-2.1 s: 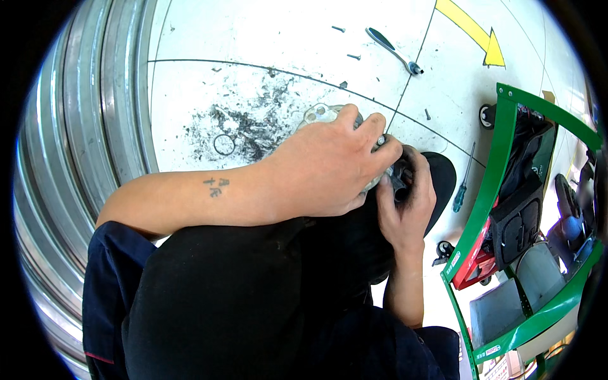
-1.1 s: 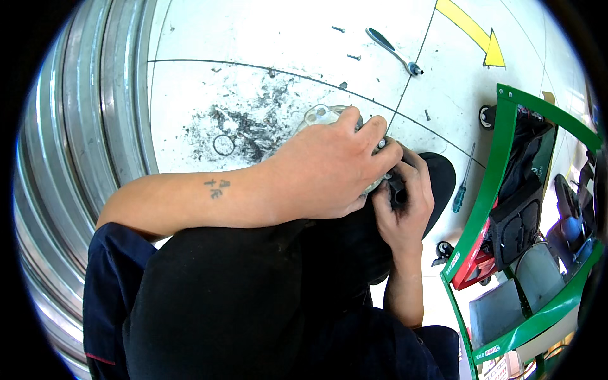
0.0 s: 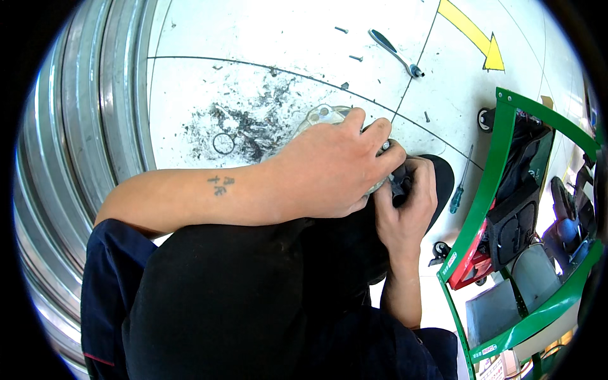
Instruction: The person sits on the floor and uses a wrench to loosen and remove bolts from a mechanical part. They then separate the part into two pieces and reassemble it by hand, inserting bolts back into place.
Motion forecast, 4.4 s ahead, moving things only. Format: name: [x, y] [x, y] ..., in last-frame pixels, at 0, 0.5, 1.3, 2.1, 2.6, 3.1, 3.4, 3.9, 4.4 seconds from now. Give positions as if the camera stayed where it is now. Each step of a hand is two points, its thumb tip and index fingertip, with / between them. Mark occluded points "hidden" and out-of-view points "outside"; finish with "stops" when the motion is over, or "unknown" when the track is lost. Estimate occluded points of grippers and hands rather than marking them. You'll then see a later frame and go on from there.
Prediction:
metal starter motor: [369, 154] [369, 153] [365, 154] [316, 145] [277, 142] [262, 141] [267, 144] [278, 142] [318, 146]
left hand: [362, 187]/[386, 146] [364, 186]/[391, 141] [357, 193]/[372, 143] [300, 183]/[320, 121] [266, 149]/[262, 109] [250, 148]/[253, 114] [265, 157]/[257, 119] [279, 151]/[264, 128] [308, 169]/[316, 126]
right hand: [383, 179]/[399, 166] [390, 182]/[404, 157] [377, 185]/[399, 161] [424, 126]/[438, 118] [417, 114]/[431, 103] [363, 112]/[365, 103] [325, 139]/[316, 121] [314, 158]/[317, 126] [350, 170]/[365, 145]

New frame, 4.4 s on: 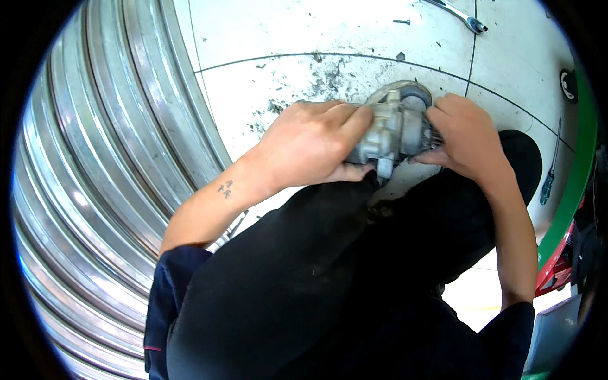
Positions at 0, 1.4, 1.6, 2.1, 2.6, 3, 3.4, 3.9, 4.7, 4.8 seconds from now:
metal starter motor: [380, 133] [401, 141] [401, 139] [400, 140] [397, 139] [397, 138] [397, 137] [399, 139] [400, 147] [400, 147]
small steel bolt: hidden [381, 155] [377, 152] [376, 149] [369, 148] [360, 150] [355, 149] [355, 148] hidden hidden
left hand: [368, 163]/[369, 113] [385, 163]/[401, 115] [383, 162]/[402, 113] [383, 161]/[401, 113] [380, 158]/[402, 110] [380, 160]/[400, 115] [382, 160]/[400, 114] [384, 159]/[401, 114] [386, 163]/[409, 122] [386, 163]/[408, 121]
right hand: [424, 156]/[438, 126] [413, 160]/[418, 147] [415, 165]/[415, 149] [418, 161]/[421, 145] [412, 158]/[415, 143] [410, 158]/[413, 141] [409, 157]/[415, 143] [410, 156]/[412, 141] [408, 161]/[414, 144] [408, 162]/[416, 145]

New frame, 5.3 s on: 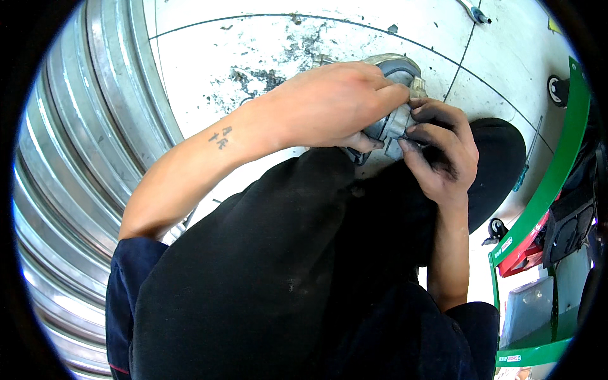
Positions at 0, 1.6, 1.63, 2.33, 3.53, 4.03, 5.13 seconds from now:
metal starter motor: [389, 123] [386, 119] [387, 119] [379, 108] [391, 118] [387, 117] [379, 123]
small steel bolt: outside outside outside outside outside [414, 22] hidden
left hand: [365, 140]/[398, 96] [369, 135]/[396, 92] [370, 135]/[396, 93] [373, 131]/[384, 82] [350, 160]/[387, 116] [342, 151]/[390, 104] [353, 168]/[364, 125]
right hand: [398, 144]/[410, 126] [393, 131]/[408, 124] [394, 130]/[410, 124] [390, 116]/[404, 105] outside [493, 7]/outside [449, 111]/[451, 97]

